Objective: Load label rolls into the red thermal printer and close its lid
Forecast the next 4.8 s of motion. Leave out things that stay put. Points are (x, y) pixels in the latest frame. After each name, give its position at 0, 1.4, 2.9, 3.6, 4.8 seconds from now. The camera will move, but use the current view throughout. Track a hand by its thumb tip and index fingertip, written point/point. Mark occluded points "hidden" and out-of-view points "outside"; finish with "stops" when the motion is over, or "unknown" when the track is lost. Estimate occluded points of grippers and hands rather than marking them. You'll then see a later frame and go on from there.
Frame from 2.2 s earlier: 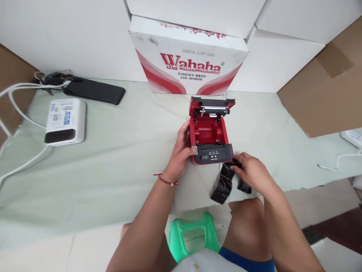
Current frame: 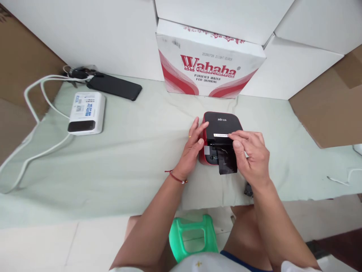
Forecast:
red and black thermal printer: (221, 137) (218, 159) (221, 156) (218, 157) (216, 157)
black label roll: (227, 160) (226, 185) (224, 185) (217, 161) (215, 160)
left hand: (202, 139)/(208, 124) (205, 173)/(198, 140) (206, 172)/(190, 130) (207, 169)/(200, 137) (204, 166)/(201, 138)
right hand: (236, 141)/(224, 137) (236, 166)/(234, 147) (226, 177)/(228, 188) (224, 152)/(215, 151) (228, 152)/(217, 152)

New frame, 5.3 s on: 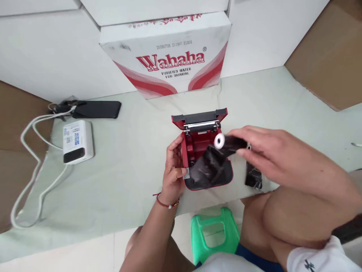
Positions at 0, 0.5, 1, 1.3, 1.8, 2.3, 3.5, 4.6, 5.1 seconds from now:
black label roll: (225, 148) (233, 152) stops
black label roll: (253, 174) (253, 174) (262, 153) (281, 174) (203, 153) (202, 156) (209, 177) (208, 183) (204, 156)
left hand: (187, 169)/(181, 139) (186, 168)/(180, 139) (185, 167)/(180, 139) (186, 166)/(181, 139) (186, 166)/(180, 139) (202, 181)/(207, 168) (181, 186)/(178, 161) (191, 172)/(164, 135) (189, 171)/(182, 138)
right hand: (239, 147)/(224, 142) (253, 142)/(247, 135) (261, 153)/(256, 152) (266, 181)/(246, 176) (208, 149)/(198, 147) (207, 147)/(200, 150) (230, 166)/(223, 173) (224, 180)/(219, 189) (211, 148)/(206, 148)

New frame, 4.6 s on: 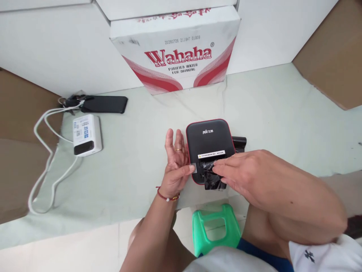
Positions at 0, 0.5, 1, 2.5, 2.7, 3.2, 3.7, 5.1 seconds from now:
black label roll: (240, 144) (240, 144) (240, 144) (247, 158) (250, 176) (208, 152) (210, 154) (220, 170)
black label roll: (213, 177) (209, 151) (207, 149) (249, 137) stops
left hand: (196, 166)/(170, 130) (196, 165)/(188, 134) (195, 165)/(188, 134) (194, 163)/(188, 133) (195, 163)/(188, 133) (193, 160)/(187, 133) (193, 161)/(187, 133) (194, 166)/(194, 148)
right hand: (229, 175)/(224, 183) (216, 144)/(211, 144) (217, 140)/(212, 145) (247, 157)/(237, 156) (244, 171)/(226, 169) (211, 144)/(205, 140) (215, 143)/(208, 149) (223, 140)/(229, 155)

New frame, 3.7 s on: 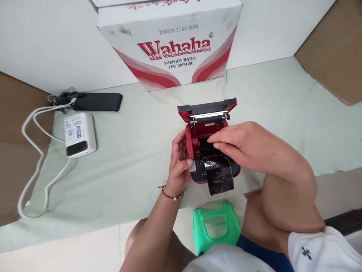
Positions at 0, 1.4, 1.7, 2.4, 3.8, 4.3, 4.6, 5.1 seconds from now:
black label roll: (210, 153) (221, 169) (216, 178) (210, 147) (241, 142) (239, 137) stops
black label roll: (252, 135) (252, 135) (252, 135) (252, 135) (252, 135) (254, 130) (290, 110) (217, 148)
left hand: (192, 160)/(185, 131) (193, 166)/(193, 147) (195, 167)/(179, 127) (194, 166)/(176, 131) (193, 163)/(187, 132) stops
right hand: (216, 141)/(208, 148) (224, 138)/(230, 154) (227, 173)/(225, 181) unknown

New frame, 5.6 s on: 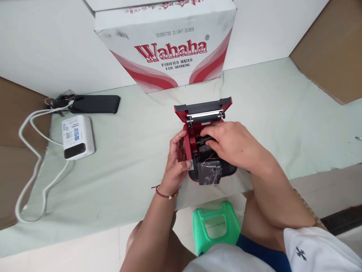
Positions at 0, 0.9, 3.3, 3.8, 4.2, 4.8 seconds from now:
black label roll: (206, 149) (203, 146) (208, 143) (216, 175) stops
left hand: (192, 163)/(185, 132) (192, 162)/(185, 132) (168, 137)/(166, 108) (155, 137)/(194, 143) (197, 152)/(191, 134) (195, 154)/(172, 121)
right hand: (210, 139)/(200, 139) (212, 141)/(203, 140) (237, 183)/(239, 196) (246, 193)/(243, 204) (238, 193)/(239, 203) (246, 191)/(245, 203)

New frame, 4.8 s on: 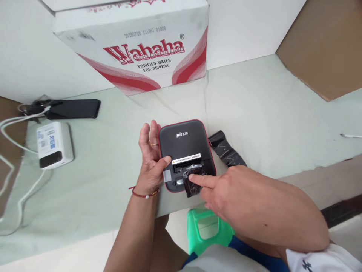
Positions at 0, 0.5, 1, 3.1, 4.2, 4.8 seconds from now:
black label roll: (193, 182) (193, 177) (189, 169) hidden (234, 137) (235, 154)
left hand: (173, 160)/(147, 127) (172, 161)/(157, 128) (170, 171)/(158, 127) (170, 175)/(160, 133) (168, 174)/(161, 134) (167, 172)/(161, 140)
right hand: (223, 197)/(222, 210) (211, 187)/(208, 194) (205, 142)/(196, 128) unknown

